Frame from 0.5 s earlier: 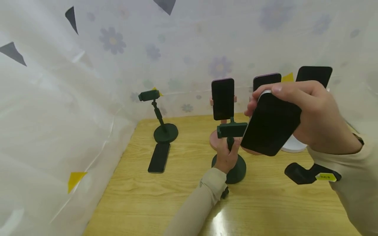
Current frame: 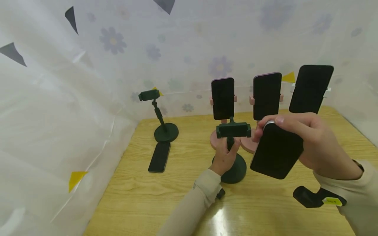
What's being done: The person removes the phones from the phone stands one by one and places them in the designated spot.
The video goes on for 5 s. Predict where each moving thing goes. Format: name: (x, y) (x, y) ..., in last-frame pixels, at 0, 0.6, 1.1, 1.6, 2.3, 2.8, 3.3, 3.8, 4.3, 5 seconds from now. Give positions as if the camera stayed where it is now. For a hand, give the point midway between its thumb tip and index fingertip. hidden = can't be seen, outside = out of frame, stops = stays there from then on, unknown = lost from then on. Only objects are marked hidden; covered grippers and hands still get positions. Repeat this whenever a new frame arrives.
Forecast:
black phone with silver edge: (277, 150) (275, 176) (273, 190) (275, 197) (279, 197) (274, 198) (274, 200) (273, 202) (272, 202) (264, 193)
dark green phone stand: (230, 147) (229, 146) (226, 146) (190, 125) (188, 116) stops
left hand: (241, 140) (239, 139) (232, 143) (197, 123) (193, 114) (192, 115) (190, 108) (187, 100) (188, 101) (188, 120)
right hand: (272, 124) (270, 150) (264, 163) (263, 171) (267, 172) (262, 174) (261, 175) (259, 178) (259, 178) (252, 170)

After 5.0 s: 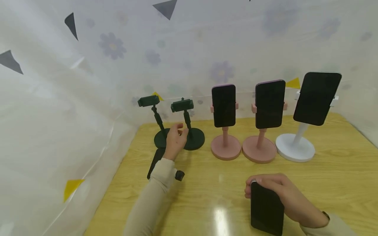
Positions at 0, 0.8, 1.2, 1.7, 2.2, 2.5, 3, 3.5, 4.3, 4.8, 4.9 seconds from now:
black phone with silver edge: (267, 208) (256, 207) (250, 207) (215, 183) (187, 166) stops
left hand: (188, 126) (239, 197) (240, 205) (210, 186) (184, 169) (184, 168) (185, 166) (182, 167) (200, 146) (230, 129) (231, 127)
right hand: (254, 182) (250, 173) (244, 170) (240, 168) (245, 179) (246, 182) (249, 185) (249, 186) (253, 192) (259, 196) (260, 197)

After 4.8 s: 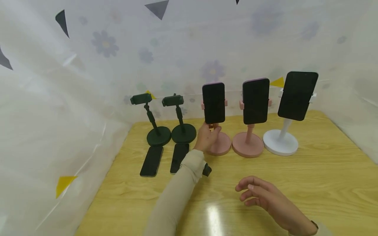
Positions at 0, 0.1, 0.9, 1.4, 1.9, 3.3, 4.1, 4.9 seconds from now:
pink phone stand: (216, 129) (216, 129) (215, 130) (213, 141) (215, 159) (219, 170) stops
black phone with purple edge: (214, 103) (214, 103) (213, 104) (212, 114) (214, 129) (218, 142) (215, 144) (212, 145)
left hand: (220, 126) (221, 124) (221, 124) (219, 136) (221, 152) (229, 165) stops
right hand: (246, 186) (247, 187) (246, 187) (244, 186) (248, 181) (244, 148) (216, 121) (206, 125)

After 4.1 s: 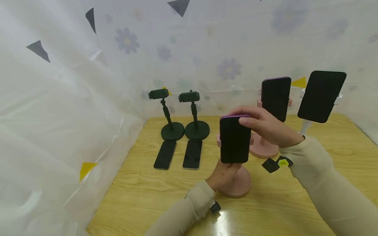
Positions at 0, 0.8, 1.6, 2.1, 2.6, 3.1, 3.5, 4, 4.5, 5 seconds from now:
right hand: (233, 118) (224, 121) (222, 119) (222, 119) stops

